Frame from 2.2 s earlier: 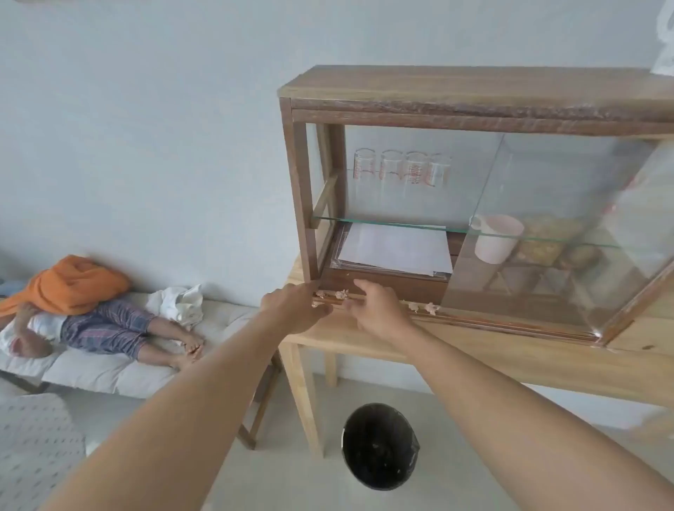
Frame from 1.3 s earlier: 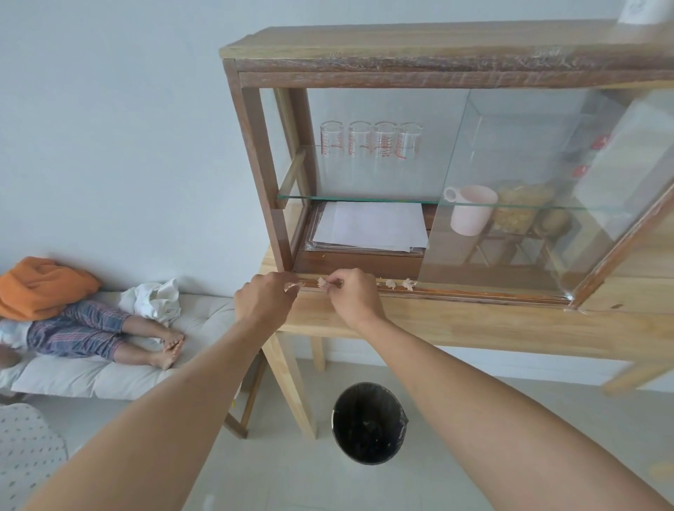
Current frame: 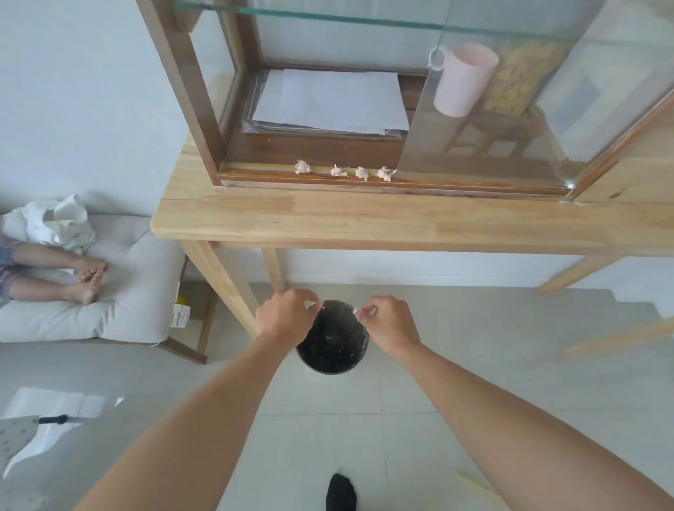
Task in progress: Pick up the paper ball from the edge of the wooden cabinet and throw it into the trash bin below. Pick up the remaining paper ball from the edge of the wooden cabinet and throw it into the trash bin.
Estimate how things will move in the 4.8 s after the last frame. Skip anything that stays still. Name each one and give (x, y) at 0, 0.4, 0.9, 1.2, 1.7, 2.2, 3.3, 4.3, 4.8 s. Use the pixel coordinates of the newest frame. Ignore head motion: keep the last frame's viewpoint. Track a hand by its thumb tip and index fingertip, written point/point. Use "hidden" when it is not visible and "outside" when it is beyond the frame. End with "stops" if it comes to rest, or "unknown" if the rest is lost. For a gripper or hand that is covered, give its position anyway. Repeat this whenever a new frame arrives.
small crumpled paper ball: (302, 166) (302, 166) (302, 166) (302, 166) (302, 166) (308, 170) (299, 259) (326, 315) hidden
small crumpled paper ball: (337, 171) (337, 171) (337, 171) (337, 171) (337, 171) (336, 174) (368, 264) (355, 308) hidden
left hand: (317, 299)/(318, 298) (323, 304)/(319, 291) (313, 292)/(301, 267) (293, 269)/(277, 235) (294, 188)/(281, 157) (304, 168)/(307, 160) (295, 256)/(295, 249) (326, 302)/(324, 295) (326, 293)/(317, 276)
right hand: (359, 310)/(363, 319) (359, 305)/(365, 300) (363, 296)/(371, 286) (366, 274)/(374, 262) (340, 185)/(344, 173) (341, 171)/(335, 166) (371, 266)/(365, 268) (359, 301)/(359, 296) (370, 293)/(375, 287)

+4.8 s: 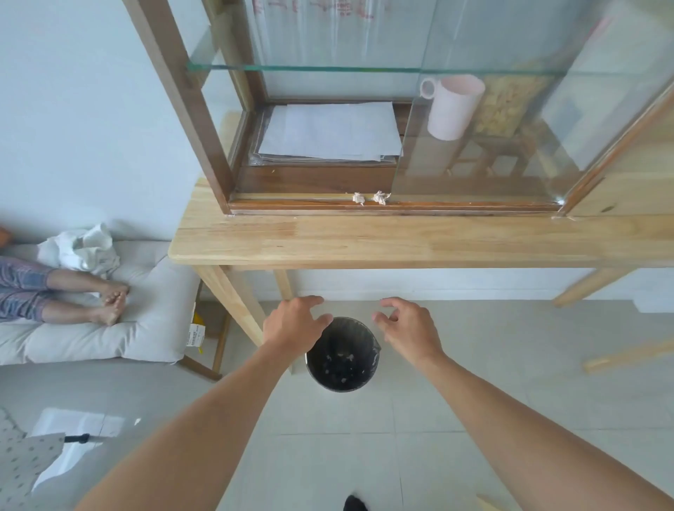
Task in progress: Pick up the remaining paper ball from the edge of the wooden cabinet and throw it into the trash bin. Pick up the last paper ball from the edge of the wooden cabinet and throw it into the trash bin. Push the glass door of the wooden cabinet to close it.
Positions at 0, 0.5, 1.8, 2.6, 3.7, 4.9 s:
small crumpled paper ball: (358, 198) (358, 198) (349, 200) (326, 309) hidden hidden
small crumpled paper ball: (380, 197) (380, 197) (379, 197) (381, 310) hidden hidden
left hand: (330, 311)/(322, 295) (308, 288)/(299, 264) (353, 197)/(353, 194) (327, 304)/(330, 301) (328, 319)/(320, 306) (246, 206)/(235, 166)
right hand: (373, 311)/(379, 304) (372, 278)/(378, 267) (380, 196)/(381, 197) (384, 308)/(384, 310) (369, 319)/(376, 311) (398, 197)/(414, 172)

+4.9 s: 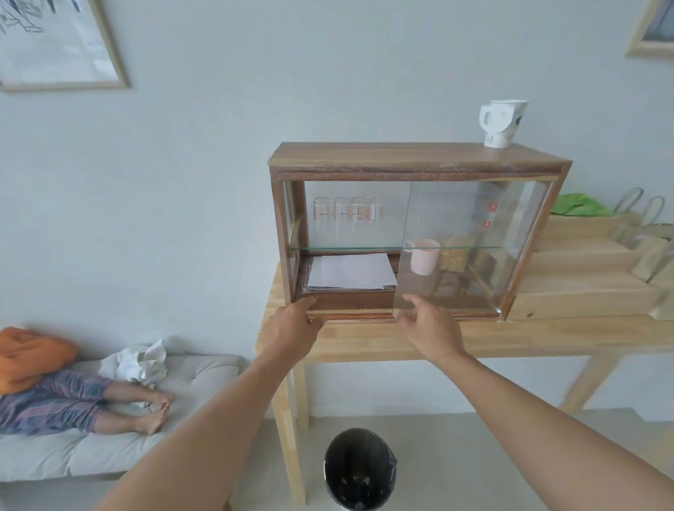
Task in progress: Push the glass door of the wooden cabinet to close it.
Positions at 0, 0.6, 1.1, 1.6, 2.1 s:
sliding glass cabinet door: (463, 248) (463, 248) (471, 255) (439, 254) (370, 257)
left hand: (322, 314)/(313, 295) (317, 294)/(278, 260) (317, 301)/(277, 260) (312, 305)/(277, 258) (306, 309)/(278, 258)
right hand: (397, 307)/(404, 296) (431, 277)/(433, 237) (433, 268)/(428, 224) (393, 266)/(387, 222) (344, 266)/(334, 221)

